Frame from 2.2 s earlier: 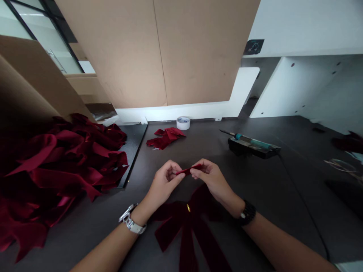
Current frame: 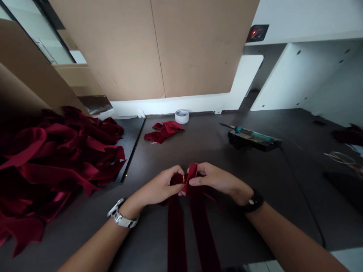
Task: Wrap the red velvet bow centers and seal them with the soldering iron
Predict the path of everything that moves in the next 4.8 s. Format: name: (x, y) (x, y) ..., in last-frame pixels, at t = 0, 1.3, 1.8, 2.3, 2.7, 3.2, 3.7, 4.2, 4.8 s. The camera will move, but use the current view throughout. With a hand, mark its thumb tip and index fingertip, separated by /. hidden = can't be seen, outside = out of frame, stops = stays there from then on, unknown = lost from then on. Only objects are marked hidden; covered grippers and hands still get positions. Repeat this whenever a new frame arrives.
short red velvet strip: (191, 176) (188, 173) (186, 170) (187, 168) (188, 174) (179, 176) (182, 175) stops
red velvet bow: (188, 198) (187, 192) (185, 190) (188, 189) (192, 192) (179, 193) (178, 191) (179, 191) (182, 189)
left hand: (186, 185)/(184, 181) (187, 186)/(182, 177) (186, 186)/(180, 175) (184, 184)/(186, 178) (188, 188)/(192, 183) (181, 174)/(180, 177) (185, 173)/(181, 176) (188, 174)/(184, 177) (185, 178)/(187, 177)
right hand: (187, 184)/(187, 183) (185, 174)/(185, 177) (184, 172)/(187, 177) (184, 170)/(187, 175) (185, 175)/(186, 179) (181, 194)/(180, 183) (185, 181)/(186, 184) (186, 180)/(187, 184) (184, 177)/(190, 177)

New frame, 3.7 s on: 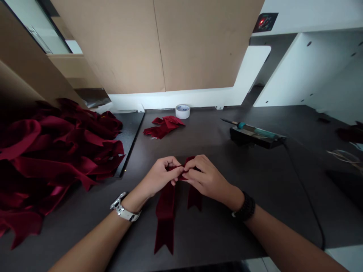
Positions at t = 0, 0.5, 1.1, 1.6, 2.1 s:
red velvet bow: (178, 187) (179, 187) (182, 185) (187, 183) (186, 184)
right hand: (185, 177)/(186, 180) (186, 177)/(187, 180) (184, 173)/(190, 174) (185, 170)/(187, 168) (187, 172)/(189, 170)

